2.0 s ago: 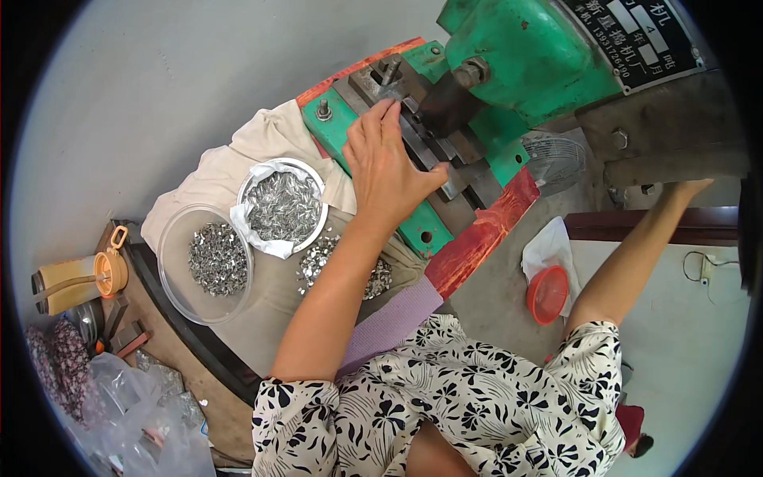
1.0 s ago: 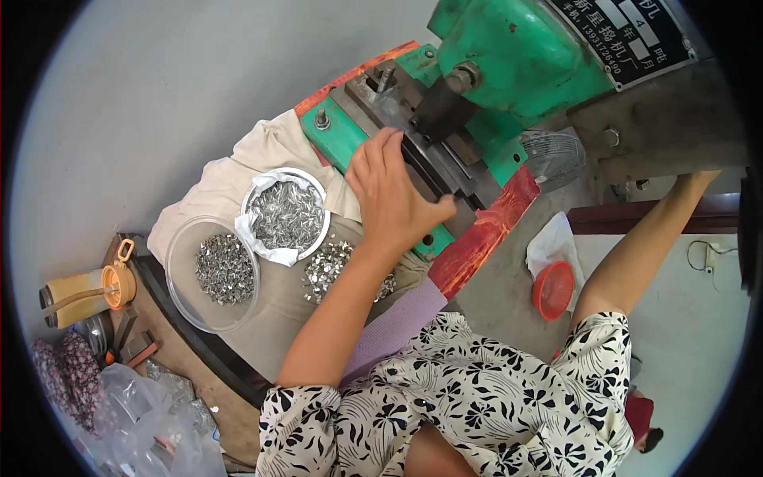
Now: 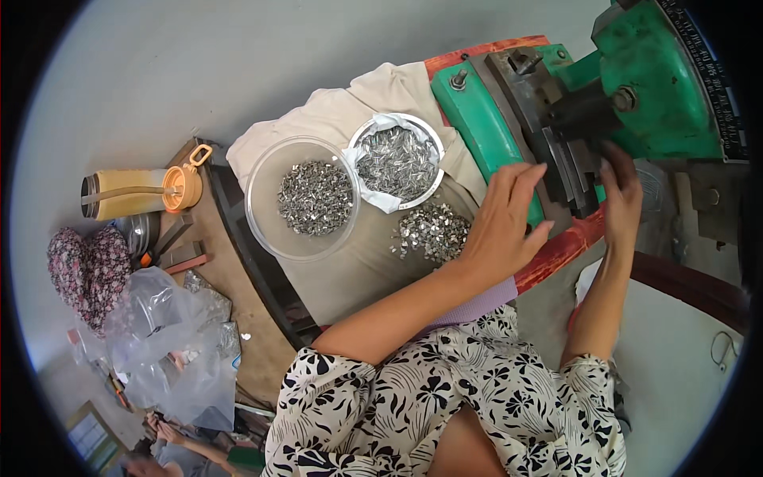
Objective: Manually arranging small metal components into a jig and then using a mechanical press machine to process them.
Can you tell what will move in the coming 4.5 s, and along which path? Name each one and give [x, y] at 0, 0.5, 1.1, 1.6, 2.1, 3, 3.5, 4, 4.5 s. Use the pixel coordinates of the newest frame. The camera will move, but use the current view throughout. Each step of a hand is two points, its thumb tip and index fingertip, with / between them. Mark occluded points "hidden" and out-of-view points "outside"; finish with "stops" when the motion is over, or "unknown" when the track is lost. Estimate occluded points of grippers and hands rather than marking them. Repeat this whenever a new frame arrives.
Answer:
slotted dark metal jig bar: [535, 205] [531, 232] [524, 264] [296, 160] [443, 303] stops
flat gray metal bar: [539, 203] [536, 228] [531, 259] [341, 166] [542, 261] [533, 256] stops
left hand: [542, 226]/[537, 166] [529, 259]/[540, 238] [500, 230]/[503, 225] [276, 198]/[264, 171] [415, 310]/[418, 302] [392, 290]/[389, 280] [382, 296]/[378, 285] [389, 291]/[385, 285] [407, 320]/[406, 311]
right hand: [600, 164]/[595, 157] [571, 195]/[579, 203] [538, 287]/[550, 267] [357, 178]/[360, 144] [558, 250]/[552, 255] [428, 265]/[421, 256] [414, 271]/[411, 263] [436, 281]/[437, 275] [427, 265]/[424, 258]

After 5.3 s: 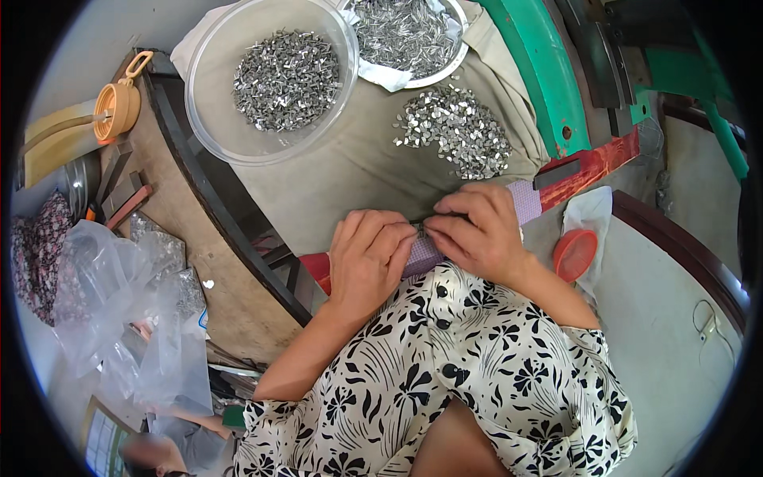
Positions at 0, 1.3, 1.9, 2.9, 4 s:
slotted dark metal jig bar: [424, 231] [451, 228] [451, 228] [439, 232] [428, 234]
left hand: [406, 242]/[408, 233] [378, 181]/[377, 166] [385, 164]/[382, 155] [422, 248]/[422, 233] [412, 251]/[409, 235]
right hand: [435, 231]/[432, 222] [414, 156]/[404, 139] [473, 173]/[473, 160] [453, 230]/[460, 221] [440, 226]/[431, 220]

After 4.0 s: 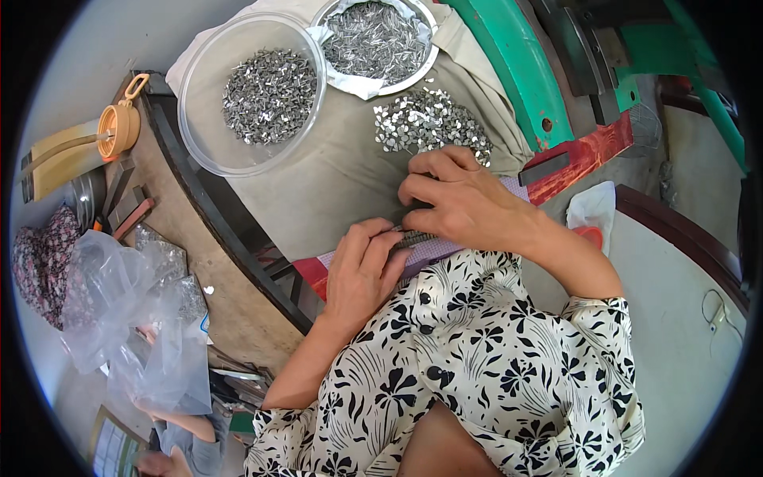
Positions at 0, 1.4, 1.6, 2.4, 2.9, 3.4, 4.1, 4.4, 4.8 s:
slotted dark metal jig bar: [416, 236] [435, 230] stops
left hand: [403, 253]/[397, 238] [411, 250]/[407, 236] [405, 239]/[399, 226] [383, 177]/[380, 169] [388, 185]/[384, 180] [412, 251]/[410, 239] [405, 253]/[407, 241] [372, 208]/[370, 199] [357, 203]/[354, 192]
right hand: [427, 228]/[418, 222] [436, 180]/[434, 170] [428, 176]/[430, 169] [450, 240]/[449, 231] [453, 204]/[452, 192] [433, 170]/[436, 161] [439, 174]/[438, 164] [452, 170]/[447, 159] [438, 166]/[442, 157]

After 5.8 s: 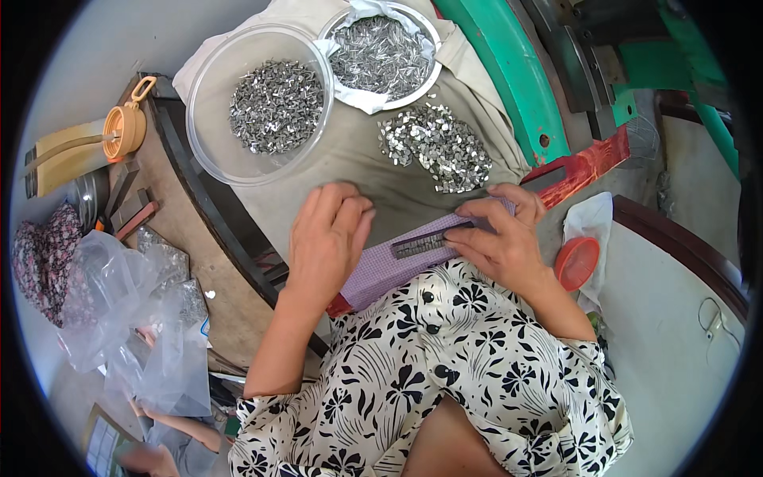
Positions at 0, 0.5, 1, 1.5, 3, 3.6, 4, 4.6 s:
left hand: [367, 217]/[364, 206] [415, 255]/[409, 247] [408, 259]/[409, 250] [415, 258]/[413, 243] [423, 235]/[424, 226] [403, 210]/[400, 199] [400, 204]/[396, 196] [427, 247]/[429, 242]
right hand: [455, 245]/[454, 234] [440, 191]/[439, 183] [465, 239]/[465, 231] [452, 191]/[449, 180] [432, 189]/[431, 176] [451, 251]/[449, 243] [465, 205]/[456, 195] [458, 211]/[464, 202]

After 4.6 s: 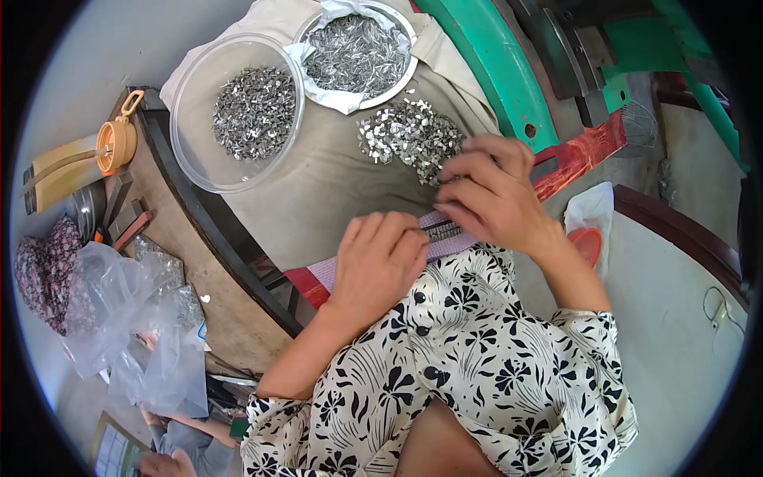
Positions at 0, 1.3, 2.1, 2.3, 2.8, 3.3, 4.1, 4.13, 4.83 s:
slotted dark metal jig bar: [434, 234] [411, 244] [419, 243] [417, 243] [419, 244] [422, 243] [414, 246] [413, 246] [401, 234]
left hand: [416, 245]/[416, 240] [385, 239]/[386, 228] [401, 256]/[401, 247] [404, 258]/[403, 242] [409, 255]/[411, 239] [408, 250]/[406, 240] [402, 254]/[404, 233] [401, 254]/[402, 234] [388, 246]/[383, 225]
right hand: [446, 207]/[451, 198] [435, 193]/[428, 185] [454, 243]/[457, 232] [450, 195]/[445, 185] [417, 178]/[419, 169] [423, 189]/[425, 181] [448, 240]/[449, 231] [448, 240]/[449, 231] [434, 194]/[429, 185]

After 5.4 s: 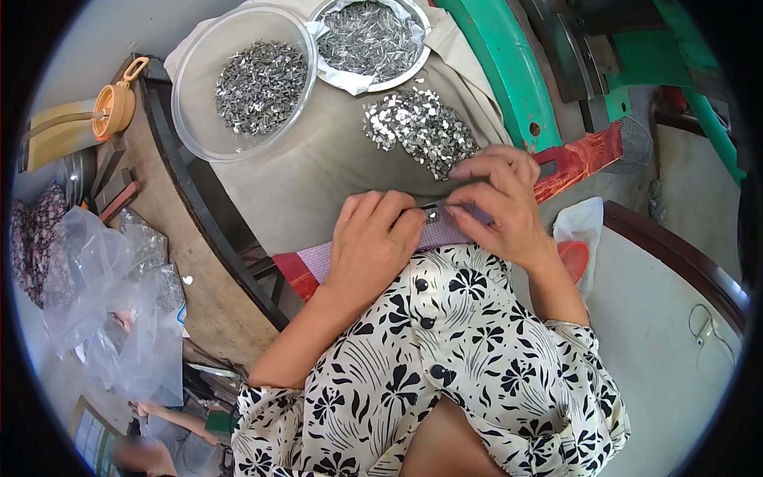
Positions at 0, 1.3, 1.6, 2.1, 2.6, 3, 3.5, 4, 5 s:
slotted dark metal jig bar: [424, 215] [401, 224] [405, 221] [393, 226] [395, 226] [396, 225] [388, 227] [388, 211] [386, 216]
left hand: [414, 227]/[414, 219] [382, 244]/[377, 225] [385, 239]/[384, 228] [387, 245]/[376, 222] [365, 256]/[376, 233] [360, 256]/[370, 232] [355, 252]/[352, 226] [349, 236]/[344, 215] [352, 240]/[345, 216]
right hand: [454, 210]/[456, 199] [447, 228]/[438, 212] [448, 229]/[443, 221] [420, 236]/[412, 224] [445, 227]/[440, 210] [446, 228]/[441, 210] [434, 238]/[425, 220] [442, 214]/[437, 197] [432, 100]/[429, 79]

